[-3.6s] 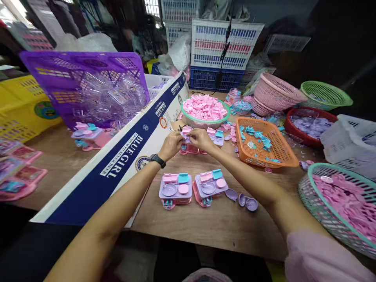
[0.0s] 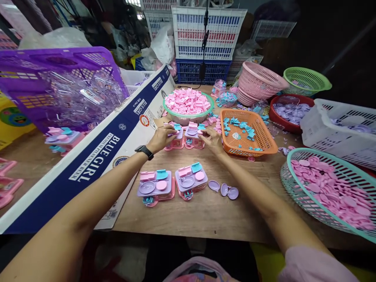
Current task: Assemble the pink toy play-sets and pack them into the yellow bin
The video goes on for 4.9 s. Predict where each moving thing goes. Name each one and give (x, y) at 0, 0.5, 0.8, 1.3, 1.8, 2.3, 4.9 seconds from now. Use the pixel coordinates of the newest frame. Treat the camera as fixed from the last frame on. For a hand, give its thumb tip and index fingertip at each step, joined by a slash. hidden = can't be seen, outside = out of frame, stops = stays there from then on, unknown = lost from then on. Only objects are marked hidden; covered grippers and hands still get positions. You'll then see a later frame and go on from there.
assembled pink toy kitchen set: (156, 186) (156, 186) (156, 186) (156, 186) (156, 186) (156, 187) (82, 149)
left hand: (176, 135)/(179, 135) (176, 135)/(180, 135) (175, 135)/(179, 135) (174, 138)/(179, 138) (173, 139)/(178, 133) (153, 200)/(141, 168) unknown
right hand: (200, 135)/(200, 133) (199, 134)/(199, 135) (200, 134)/(200, 134) (200, 134)/(199, 138) (203, 138)/(200, 133) (202, 138)/(197, 132) (158, 119)/(162, 111)

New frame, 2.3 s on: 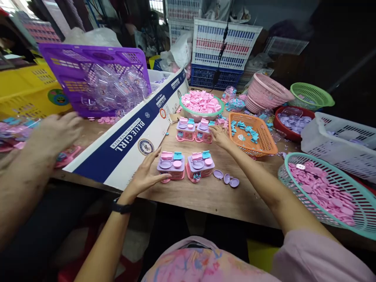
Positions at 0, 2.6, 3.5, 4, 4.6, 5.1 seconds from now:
assembled pink toy kitchen set: (171, 165) (104, 127) stops
assembled pink toy kitchen set: (200, 165) hidden (71, 138) stops
assembled pink toy kitchen set: (204, 131) (204, 131) (204, 138) (186, 129) (95, 153) (79, 165)
Blue Girl cardboard divider: (141, 133) (141, 133) (142, 131) (130, 132) (129, 136) (119, 140)
right hand: (211, 132)/(207, 127) (178, 110)/(181, 105) (203, 143)/(207, 123) (185, 127)/(190, 113) (87, 153)/(84, 132) (121, 138)/(142, 143)

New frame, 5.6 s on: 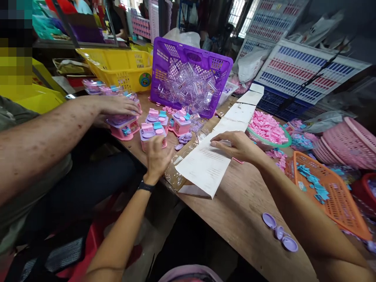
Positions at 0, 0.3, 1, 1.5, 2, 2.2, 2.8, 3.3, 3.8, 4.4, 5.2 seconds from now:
assembled pink toy kitchen set: (245, 152) (245, 152) (245, 152) (245, 152) (244, 152) (259, 149) (177, 123) hidden hidden hidden hidden
bunch of small purple toy pans: (184, 140) (184, 140) (185, 137) (186, 135) (160, 152) (196, 180) (152, 154) (152, 141) (239, 210) (291, 228) (323, 246)
left hand: (173, 146)/(163, 133) (194, 142)/(189, 130) (192, 135)/(188, 133) (187, 135)/(184, 134) (173, 143)/(169, 142) (201, 173)/(201, 173) (158, 151)/(157, 151) (161, 139)/(157, 140) (248, 231)/(253, 217) (306, 248)/(302, 238) outside
right hand: (213, 144)/(210, 146) (214, 142)/(212, 145) (219, 141)/(214, 143) (255, 132)/(250, 131) (241, 156)/(249, 143) (256, 151)/(270, 141) (174, 126)/(185, 117) unknown

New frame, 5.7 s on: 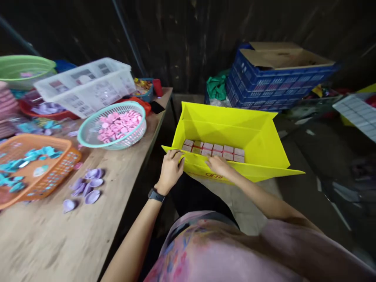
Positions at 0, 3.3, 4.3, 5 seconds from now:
pink toy base with lilac top: hidden (161, 151) outside hidden
right hand: (207, 162)/(207, 156) (166, 159)/(168, 142) outside (196, 131)/(194, 132)

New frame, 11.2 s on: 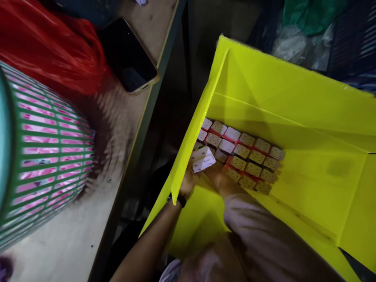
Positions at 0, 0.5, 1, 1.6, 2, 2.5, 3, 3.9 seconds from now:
pink toy base with lilac top: (206, 165) (207, 166) hidden outside outside outside outside hidden
pink toy base with lilac top: hidden (226, 145) hidden outside outside outside outside hidden

